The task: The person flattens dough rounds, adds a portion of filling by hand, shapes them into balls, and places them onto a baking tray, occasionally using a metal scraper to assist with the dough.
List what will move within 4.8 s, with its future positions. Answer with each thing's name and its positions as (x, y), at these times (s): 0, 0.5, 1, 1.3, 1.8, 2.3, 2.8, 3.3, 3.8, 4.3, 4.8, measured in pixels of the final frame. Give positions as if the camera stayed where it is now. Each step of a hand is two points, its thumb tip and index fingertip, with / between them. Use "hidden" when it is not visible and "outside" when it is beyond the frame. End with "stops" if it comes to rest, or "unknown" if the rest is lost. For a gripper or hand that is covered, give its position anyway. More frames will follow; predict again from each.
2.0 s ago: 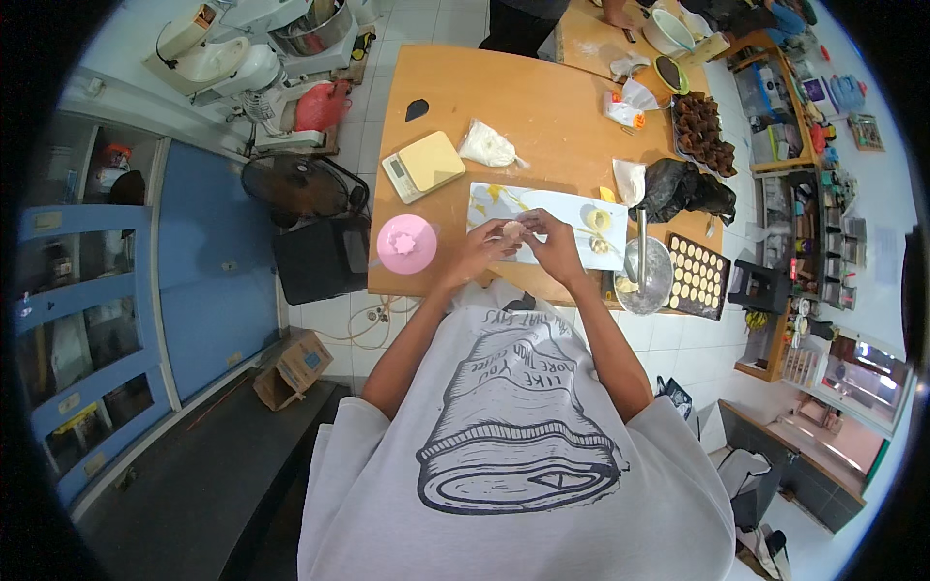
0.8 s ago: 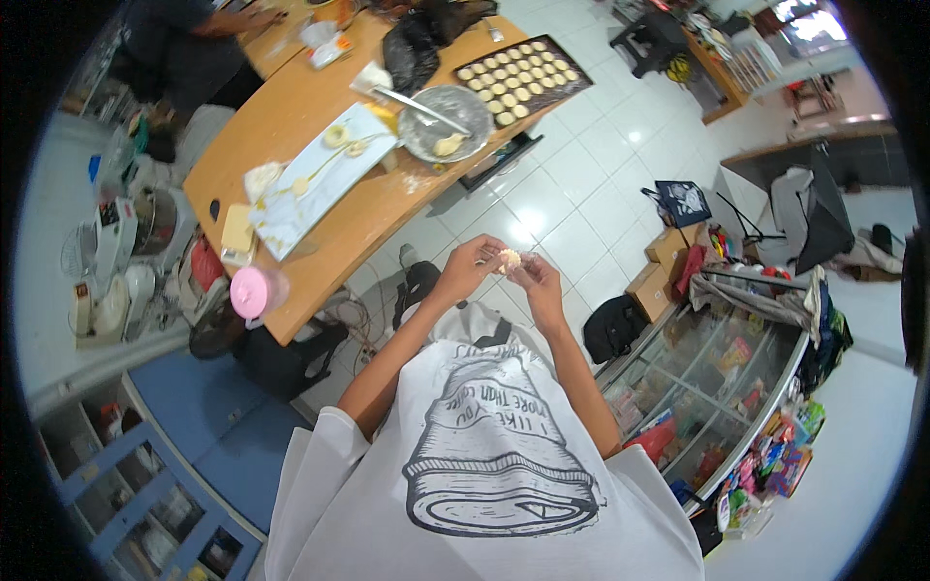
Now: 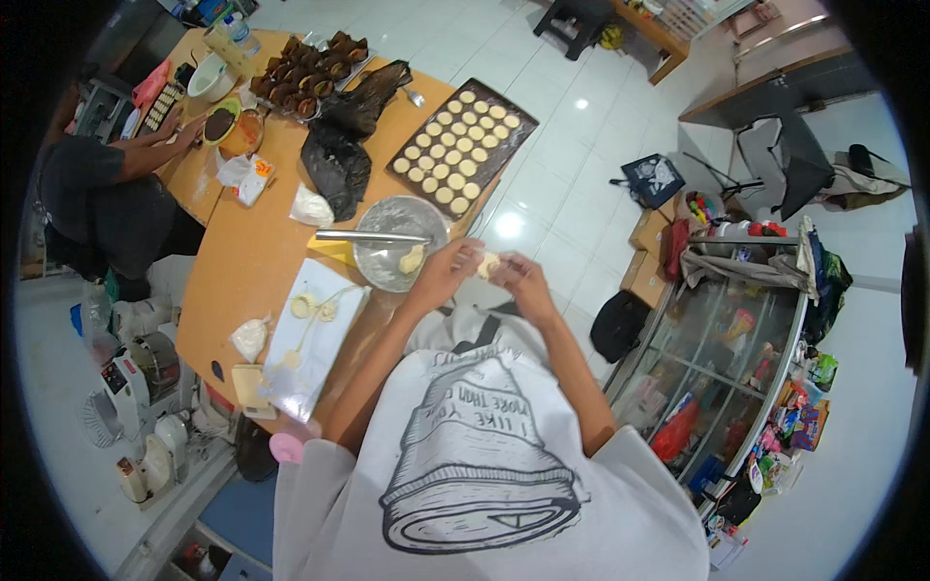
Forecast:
flat dough round: (488, 264) (466, 180) (463, 173) (474, 188) (476, 185) (472, 161) (476, 186) (476, 188) (479, 184) hidden hidden
left hand: (478, 269)/(480, 249) (463, 192)/(457, 189) (470, 180)/(462, 177) (477, 192)/(471, 195) (478, 188)/(466, 191) (481, 206)/(476, 210) (491, 217)/(488, 220) (494, 224)/(492, 225) (472, 226)/(470, 227) (439, 304)/(435, 299) (449, 430)/(446, 419)
right hand: (497, 265)/(492, 259) (477, 179)/(470, 178) (467, 167)/(459, 171) (481, 184)/(470, 188) (482, 180)/(472, 185) (473, 157)/(464, 157) (476, 183)/(467, 183) (484, 183)/(470, 184) (486, 177)/(469, 172) (444, 233)/(428, 231) (434, 384)/(424, 387)

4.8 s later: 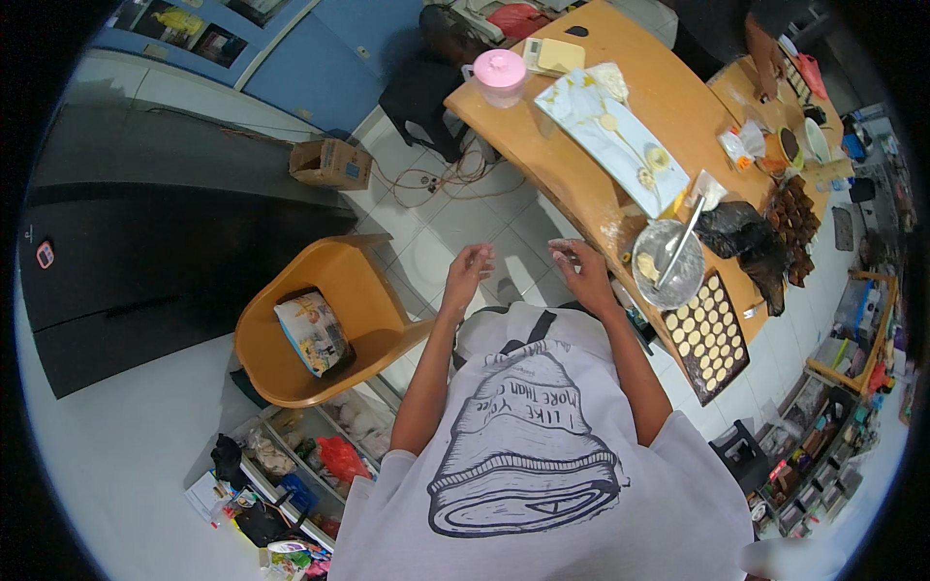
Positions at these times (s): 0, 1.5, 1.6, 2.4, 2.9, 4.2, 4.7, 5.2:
flat dough round: (609, 122) (609, 122) (609, 122) (609, 122) (605, 125) (601, 123) (601, 112) (609, 102)
left hand: (485, 249)/(490, 249) (579, 138)/(599, 119) stops
right hand: (557, 255)/(553, 244) (600, 148)/(616, 131) (600, 149)/(617, 132) (604, 150)/(617, 133) (605, 146)/(610, 127) (604, 147)/(610, 130) (605, 132)/(612, 120) (617, 120)/(621, 114)

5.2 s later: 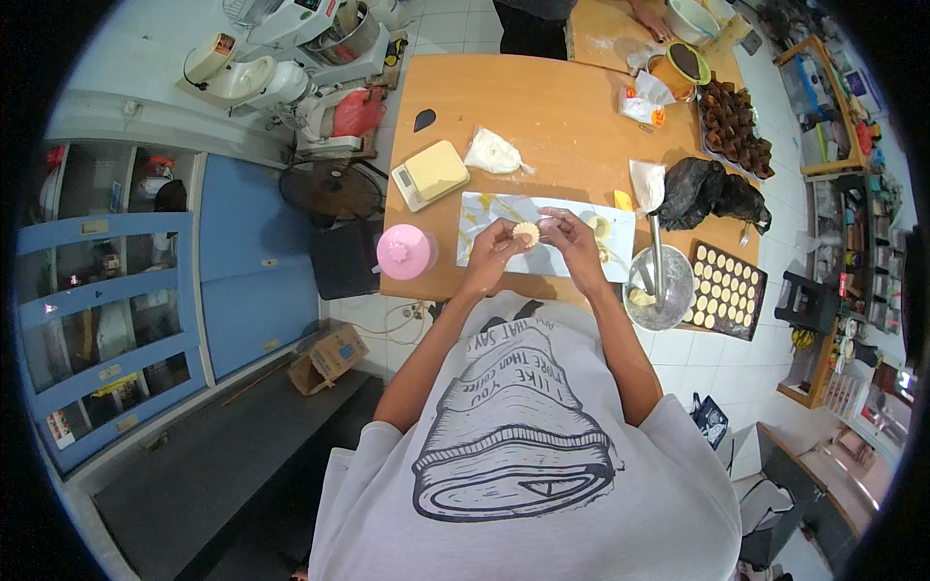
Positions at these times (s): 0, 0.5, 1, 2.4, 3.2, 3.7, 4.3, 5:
flat dough round: (526, 232) (516, 238) (515, 240) (658, 269) (707, 311) (728, 308) (697, 318) (699, 319)
left hand: (527, 237)/(525, 235) (513, 233)/(513, 236) (512, 238)/(509, 239) (657, 277)/(655, 261) (705, 313)/(707, 293) (708, 316)/(702, 308) (692, 326)/(685, 321) (688, 326)/(680, 321)
right hand: (542, 231)/(540, 214) (527, 237)/(525, 220) (525, 242)/(522, 230) (661, 278)/(660, 269) (707, 324)/(710, 307) (730, 311)/(727, 304) (701, 319)/(701, 313) (708, 319)/(708, 314)

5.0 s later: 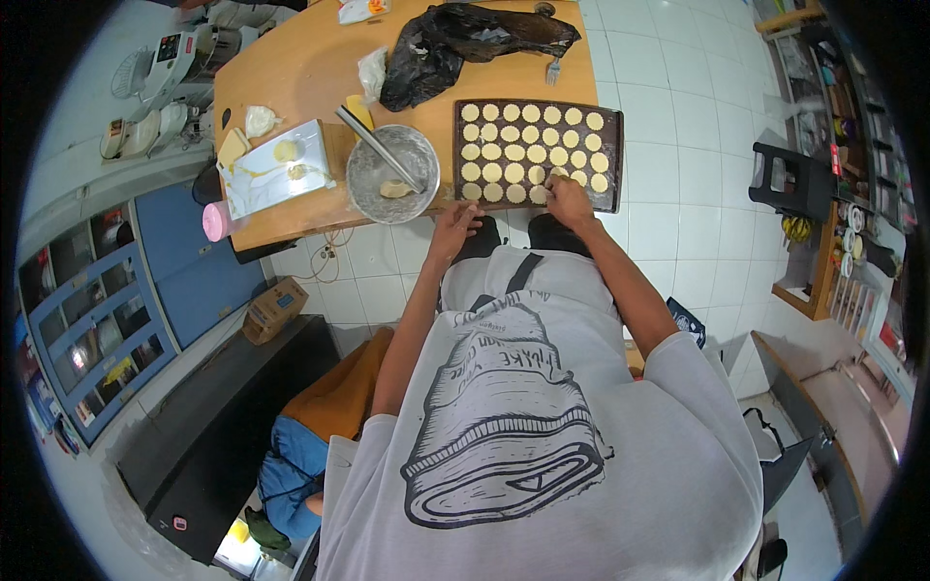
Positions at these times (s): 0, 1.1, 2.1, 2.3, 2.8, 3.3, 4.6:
large lump of dough: (395, 189) (395, 189) (412, 201) hidden hidden hidden (389, 192)
left hand: (473, 205)/(477, 202) (366, 169)/(377, 161) (394, 212)/(400, 200) (402, 202)/(403, 191) (409, 199)/(413, 188) (411, 193)/(418, 187) (286, 193)/(292, 188)
right hand: (549, 193)/(551, 187) (421, 177)/(420, 170) (430, 206)/(429, 184) (430, 197)/(426, 181) (425, 195)/(422, 184) (420, 197)/(419, 189) (329, 190)/(322, 169)

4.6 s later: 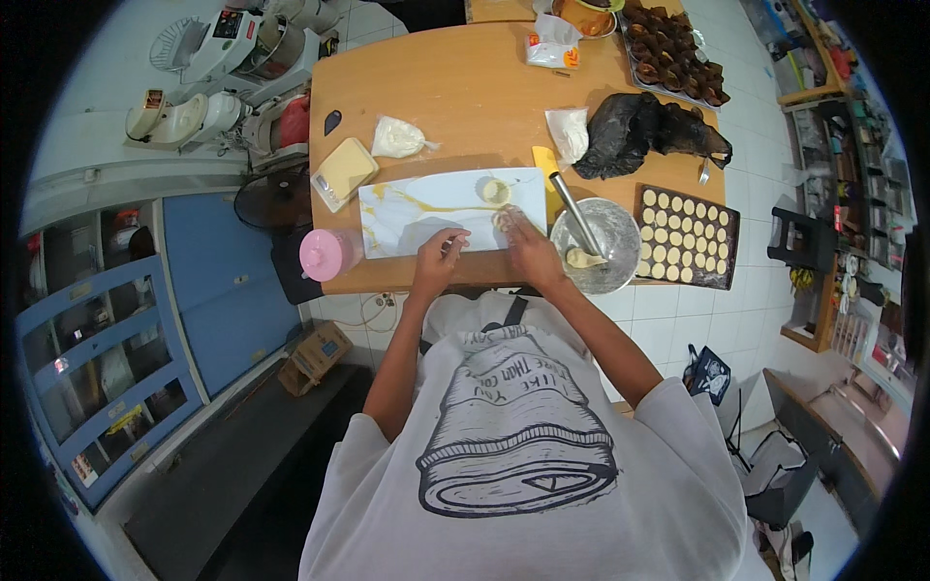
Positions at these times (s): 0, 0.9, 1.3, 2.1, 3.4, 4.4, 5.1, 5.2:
small piece of scrap dough: (504, 219) (473, 235) (466, 229) (463, 223) (452, 244) hidden hidden hidden
left hand: (464, 239)/(467, 235) (473, 225)/(485, 228) (460, 225)/(472, 229) (452, 215)/(460, 216) (455, 219)/(466, 218) (444, 167)/(465, 146) (396, 175)/(440, 151) (372, 167)/(433, 137)
right hand: (514, 245)/(508, 220) (476, 242)/(483, 221) (473, 237)/(469, 221) (469, 228)/(468, 216) (474, 178)/(460, 159) (439, 165)/(472, 130) (403, 158)/(423, 107) (405, 168)/(427, 117)

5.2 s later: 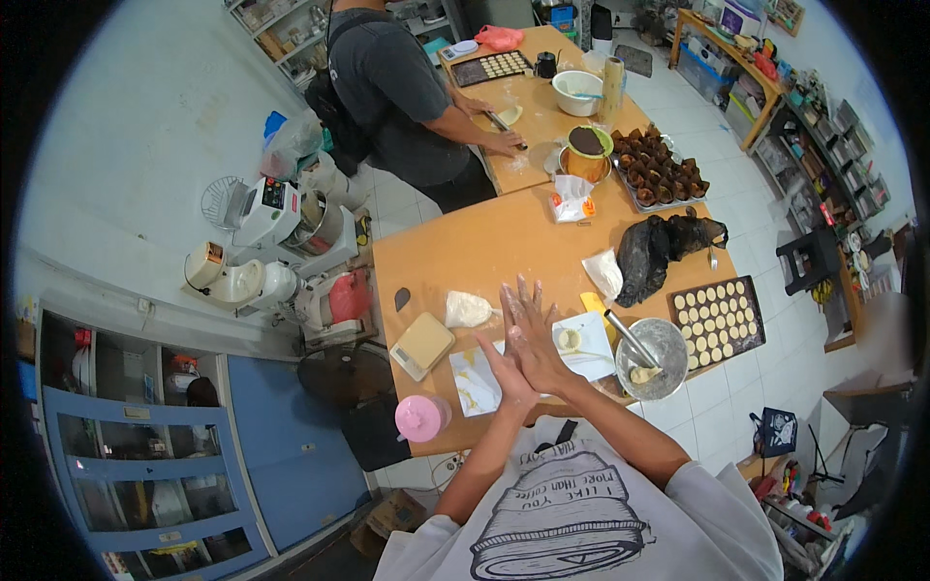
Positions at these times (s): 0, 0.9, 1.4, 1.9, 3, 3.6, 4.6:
left hand: (475, 334)/(513, 304) (491, 371)/(475, 350) (491, 364)/(475, 344) (559, 361)/(556, 340) (622, 380)/(619, 368) (621, 386)/(619, 369) (480, 376)/(476, 358)
right hand: (509, 331)/(512, 288) (513, 371)/(510, 345) (504, 379)/(497, 346) (642, 357)/(640, 344) (637, 378)/(634, 375) (676, 361)/(672, 359) (546, 347)/(537, 337)

